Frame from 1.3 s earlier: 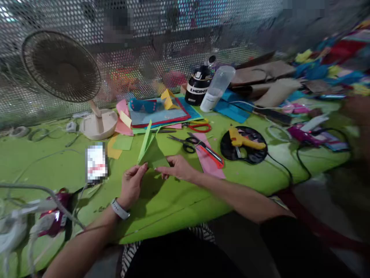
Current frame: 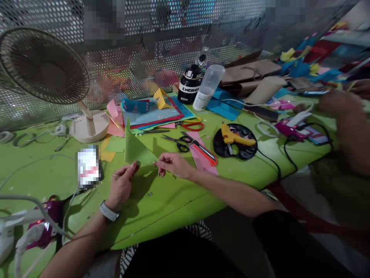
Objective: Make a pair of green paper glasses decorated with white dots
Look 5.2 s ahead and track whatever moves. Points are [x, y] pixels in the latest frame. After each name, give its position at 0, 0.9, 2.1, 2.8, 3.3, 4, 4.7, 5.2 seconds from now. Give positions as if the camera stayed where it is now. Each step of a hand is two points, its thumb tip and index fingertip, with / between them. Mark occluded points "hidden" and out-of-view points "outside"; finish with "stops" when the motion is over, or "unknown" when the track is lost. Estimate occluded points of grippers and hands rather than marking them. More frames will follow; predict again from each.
folded green paper: [137, 153] [140, 165] [135, 161] [138, 165] stops
black scissors: [180, 142] [179, 141] [182, 163] [179, 169] stops
left hand: [135, 166]/[134, 167] [137, 163]/[138, 164] [130, 163]/[128, 162] [130, 165]/[129, 163] [131, 166]/[130, 164] [132, 166]/[131, 165] stops
right hand: [154, 166]/[159, 168] [186, 145]/[187, 142] [179, 171]/[179, 164] [179, 179]/[180, 173] stops

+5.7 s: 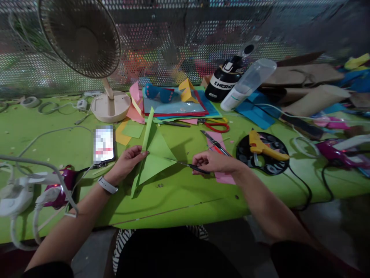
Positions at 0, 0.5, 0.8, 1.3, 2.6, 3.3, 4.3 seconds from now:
folded green paper: [154, 156] [155, 156] [157, 157] [159, 158] [164, 157] [166, 159] [163, 160]
black scissors: [194, 167] [193, 167] [192, 168] [190, 168] [188, 168] [186, 169] [197, 142]
left hand: [148, 154]/[147, 153] [149, 155]/[147, 153] [150, 156]/[147, 154] [152, 157]/[149, 157] [153, 159]/[152, 157] [155, 160]/[154, 158] [153, 159]/[152, 151]
right hand: [192, 175]/[194, 171] [192, 176]/[194, 171] [190, 177]/[193, 171] [189, 179]/[191, 172] [185, 178]/[190, 172] [184, 178]/[189, 172] [199, 148]/[203, 147]

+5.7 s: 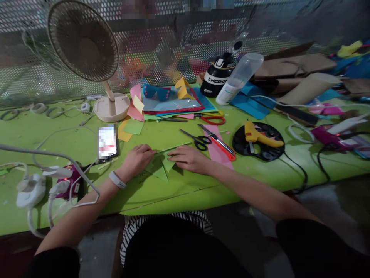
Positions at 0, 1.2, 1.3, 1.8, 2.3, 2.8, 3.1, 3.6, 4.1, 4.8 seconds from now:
left hand: [153, 155]/[156, 153] [154, 154]/[158, 153] [153, 155]/[157, 154] [152, 155]/[157, 153] [154, 157]/[158, 154] [155, 164]/[160, 160] stops
right hand: [174, 163]/[168, 162] [173, 164]/[168, 164] [170, 162]/[169, 164] [166, 158]/[172, 162] [166, 156]/[173, 161] [167, 155]/[172, 160] [167, 155]/[172, 160] [167, 155]/[171, 160] [166, 155]/[171, 160] [168, 180]/[163, 157]

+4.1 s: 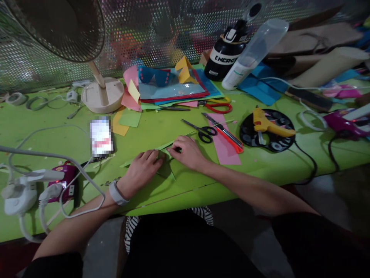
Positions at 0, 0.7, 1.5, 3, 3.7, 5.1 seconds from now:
folded green paper: [166, 159] [166, 155] [165, 154] [168, 151] [170, 152] [164, 159]
left hand: [156, 163]/[163, 157] [156, 163]/[163, 157] [160, 169]/[166, 163] [160, 168]/[164, 164] [169, 160]/[164, 160] [162, 174]/[158, 155]
right hand: [167, 150]/[172, 154] [170, 176]/[163, 152] [171, 178]/[163, 153] [169, 162]/[183, 161] [174, 160]/[184, 159] [170, 174]/[180, 175]

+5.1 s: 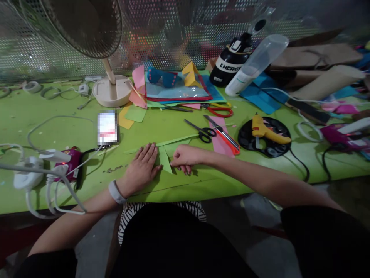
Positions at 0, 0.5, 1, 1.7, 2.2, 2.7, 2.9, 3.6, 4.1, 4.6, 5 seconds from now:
folded green paper: [164, 153] [168, 150] stops
left hand: [161, 166]/[158, 149] [164, 161]/[164, 146] [156, 158]/[162, 142] [163, 165]/[167, 155] [169, 169]/[170, 153] [171, 171]/[171, 154] [169, 171]/[170, 154] [169, 171]/[171, 154] [170, 172]/[171, 155] [172, 173]/[172, 155] [164, 176]/[166, 157]
right hand: [169, 167]/[178, 168] [173, 160]/[168, 157] [167, 151]/[172, 154] [171, 148]/[172, 147] [173, 146]/[173, 146] [173, 146]/[173, 147] [173, 146]/[172, 147] [173, 147]/[172, 147] [172, 150]/[173, 149] [171, 155]/[177, 155] [171, 156]/[177, 155]

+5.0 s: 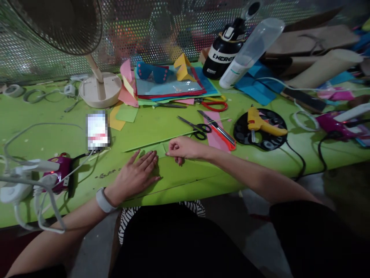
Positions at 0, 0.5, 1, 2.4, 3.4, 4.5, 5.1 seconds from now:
folded green paper: [161, 148] [161, 148] [160, 149] [159, 147] [168, 134] [164, 138] [169, 142]
left hand: [159, 178]/[160, 158] [167, 158]/[160, 172] [156, 160]/[148, 173] [178, 180]/[166, 156] [168, 127]/[166, 132] [170, 142]/[170, 138] [176, 149]/[173, 142]
right hand: [165, 156]/[171, 156] [165, 156]/[171, 156] [165, 157]/[171, 156] [165, 141]/[170, 139] [173, 127]/[174, 131] [168, 132]/[173, 135] [175, 123]/[183, 129]

